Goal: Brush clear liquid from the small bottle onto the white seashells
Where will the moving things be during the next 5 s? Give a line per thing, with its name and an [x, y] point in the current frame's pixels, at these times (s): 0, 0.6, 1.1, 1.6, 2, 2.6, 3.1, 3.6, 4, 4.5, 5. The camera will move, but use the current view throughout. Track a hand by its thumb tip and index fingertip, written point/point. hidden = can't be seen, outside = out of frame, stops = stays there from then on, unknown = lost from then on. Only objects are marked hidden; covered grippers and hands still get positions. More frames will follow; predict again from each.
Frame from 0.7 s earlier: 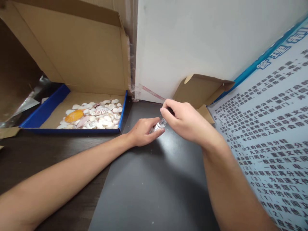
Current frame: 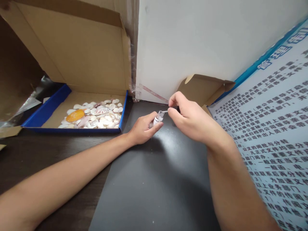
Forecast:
small clear glass bottle: [158, 119] [161, 124] [161, 125] [162, 125] [160, 122] [159, 121] [160, 122] [159, 120] [159, 121] [157, 113] [158, 115]
black bottle cap with brush: [174, 110] [171, 107] [173, 111] [174, 118] [171, 113] [172, 113] [174, 115] [196, 107] [197, 107] [200, 106] [211, 101]
left hand: [163, 124]/[154, 125] [166, 129]/[156, 129] [166, 130]/[155, 129] [166, 130]/[158, 130] [165, 125]/[156, 127] [165, 125]/[157, 126] [166, 126]/[160, 125] [163, 125]/[158, 124] [161, 126]/[156, 126] [159, 118]/[157, 115] [153, 121]/[152, 117]
right hand: [172, 110]/[171, 111] [160, 106]/[168, 108] [165, 107]/[173, 118] [169, 109]/[179, 125] [167, 110]/[173, 121] [168, 114]/[170, 115] [169, 117]/[172, 117] [196, 106]/[192, 109] [199, 110]/[193, 110] [203, 107]/[197, 109] [214, 103]/[208, 103]

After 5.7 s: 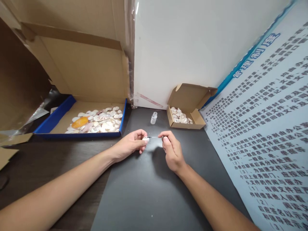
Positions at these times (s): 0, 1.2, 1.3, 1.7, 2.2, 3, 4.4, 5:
black bottle cap with brush: [160, 137] [166, 138] [164, 139] [164, 141] [162, 144] [166, 140] [167, 141] [163, 144]
small white seashell: [145, 139] [148, 140] [149, 140] [148, 142] [148, 142] [150, 144] [150, 143] [148, 140]
left hand: [152, 141]/[146, 139] [152, 142]/[147, 142] [153, 143]/[148, 144] [153, 146]/[148, 145] [152, 147]/[147, 145] [155, 148]/[149, 149] [154, 147]/[149, 147] [152, 143]/[147, 143]
right hand: [165, 138]/[158, 139] [166, 137]/[163, 140] [165, 139]/[163, 142] [162, 140]/[162, 143] [158, 144]/[160, 148] [162, 140]/[164, 145] [162, 142]/[163, 146] [160, 143]/[160, 146]

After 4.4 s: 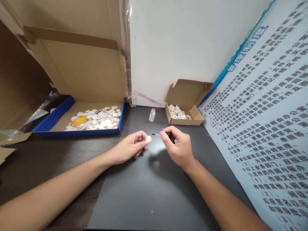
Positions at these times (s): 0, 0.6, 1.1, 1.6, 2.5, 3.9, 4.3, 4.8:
black bottle cap with brush: [165, 134] [161, 138] [162, 136] [162, 135] [161, 137] [162, 138] stops
small white seashell: [148, 139] [146, 135] [146, 134] [146, 133] [147, 136] [144, 140] stops
left hand: [152, 141]/[148, 143] [150, 138]/[145, 138] [149, 136]/[144, 139] [148, 136]/[143, 139] [147, 134]/[146, 139] [146, 137]/[143, 142] stops

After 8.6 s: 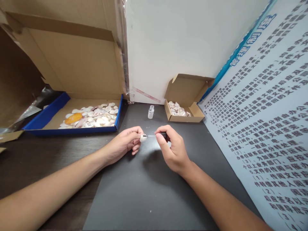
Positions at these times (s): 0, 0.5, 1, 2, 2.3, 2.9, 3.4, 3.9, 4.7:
black bottle cap with brush: [161, 135] [159, 135] [158, 134] [157, 135] stops
small white seashell: [143, 137] [142, 135] [140, 131] [140, 133] [141, 133] [141, 134] stops
left hand: [145, 136]/[140, 139] [143, 133]/[140, 136] [141, 127]/[143, 131] [142, 128]/[144, 132] [142, 129]/[145, 134] stops
right hand: [158, 134]/[155, 137] [157, 137]/[151, 135] [156, 138]/[154, 130] [154, 141]/[154, 134] [153, 141]/[152, 137] [153, 141]/[152, 139] [153, 140]/[153, 134] [155, 138]/[156, 134] [152, 140]/[152, 135]

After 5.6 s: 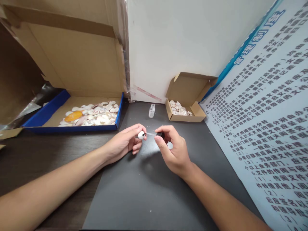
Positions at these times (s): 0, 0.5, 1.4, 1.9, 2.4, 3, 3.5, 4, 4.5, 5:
left hand: [144, 129]/[145, 134] [143, 130]/[142, 137] [143, 130]/[145, 132] [144, 132]/[145, 129] [146, 133]/[147, 127] [144, 131]/[145, 126] [145, 130]/[147, 129] [144, 130]/[147, 130] stops
right hand: [155, 138]/[155, 134] [154, 140]/[154, 136] [155, 137]/[155, 133] [157, 138]/[158, 134] [156, 140]/[155, 136] [157, 137]/[157, 136] [156, 138]/[156, 137] [160, 137]/[158, 142] [157, 138]/[157, 138] [157, 139]/[157, 140]

